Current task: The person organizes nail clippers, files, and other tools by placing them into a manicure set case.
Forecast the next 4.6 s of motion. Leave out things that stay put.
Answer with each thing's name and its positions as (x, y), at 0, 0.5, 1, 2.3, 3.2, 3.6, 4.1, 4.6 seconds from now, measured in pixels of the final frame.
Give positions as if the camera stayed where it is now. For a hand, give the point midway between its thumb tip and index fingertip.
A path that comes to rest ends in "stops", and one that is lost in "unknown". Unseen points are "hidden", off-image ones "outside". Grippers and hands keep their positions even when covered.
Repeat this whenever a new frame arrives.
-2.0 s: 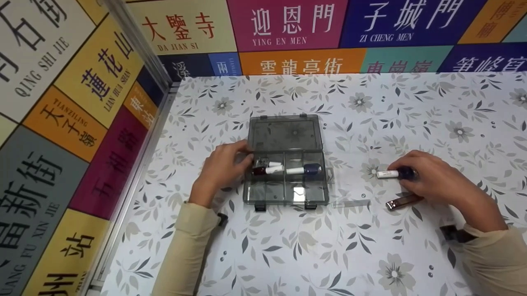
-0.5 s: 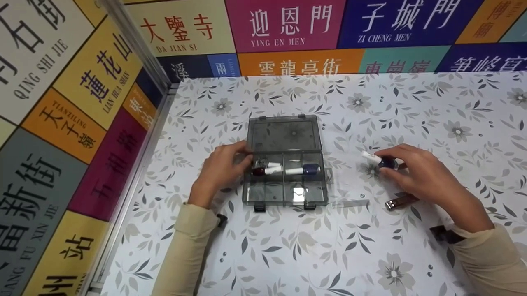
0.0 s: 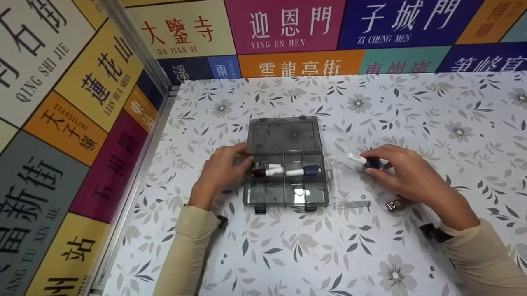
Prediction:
dark blue nail polish bottle with white cap: (365, 160) (349, 163) (333, 164) (306, 165) (301, 164) stops
right hand: (368, 160) (355, 162) (339, 163) (312, 162) (315, 161) (324, 163) (339, 167) (346, 182)

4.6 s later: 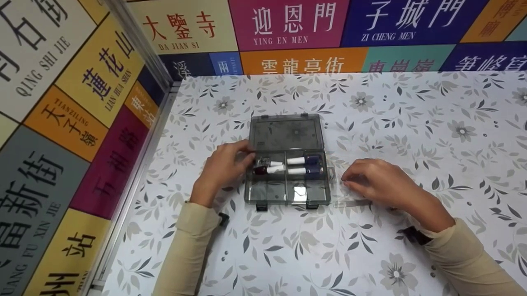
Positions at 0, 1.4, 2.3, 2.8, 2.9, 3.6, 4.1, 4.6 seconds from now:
small clear plastic piece: hidden (350, 192) (337, 181) (324, 180) (321, 180) (317, 186) (317, 190) (317, 190)
right hand: (348, 180) (351, 190) (344, 178) (331, 177) (329, 177) (324, 183) (336, 178) (345, 188)

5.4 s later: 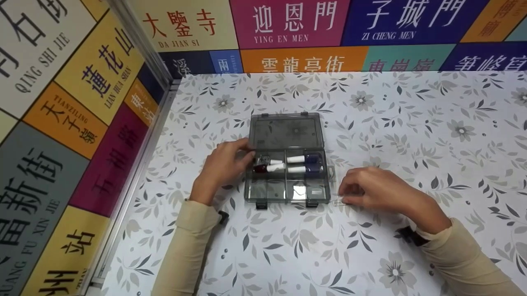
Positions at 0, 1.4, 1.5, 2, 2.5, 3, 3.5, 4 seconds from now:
right hand: (347, 196) (335, 181) (332, 181) (324, 185) (326, 184) (346, 187) (351, 201) (358, 200)

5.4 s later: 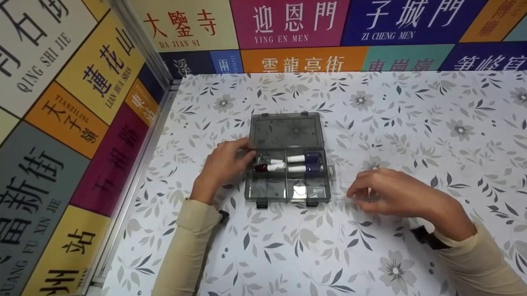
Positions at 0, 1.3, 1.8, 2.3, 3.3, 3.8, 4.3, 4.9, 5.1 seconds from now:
thin metal nail file: (350, 198) (308, 186) (306, 189) stops
right hand: (358, 197) (317, 183) (316, 182) (329, 184) (366, 183) (384, 193) (401, 197) (404, 199) (405, 199)

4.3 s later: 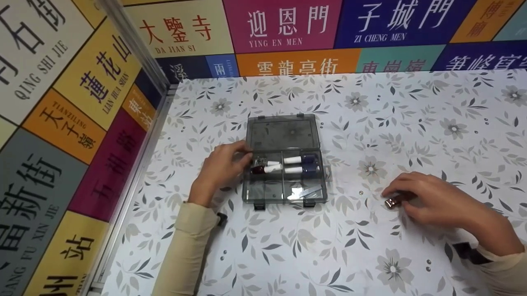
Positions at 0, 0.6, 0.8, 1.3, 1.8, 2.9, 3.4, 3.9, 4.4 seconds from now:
metal nail clipper: (400, 199) (399, 199) (400, 200) (394, 195) (375, 185) (321, 180) (297, 181) (282, 187) (271, 191)
right hand: (397, 196) (400, 197) (401, 198) (391, 194) (373, 183) (320, 176) (298, 179) (284, 185) (273, 189)

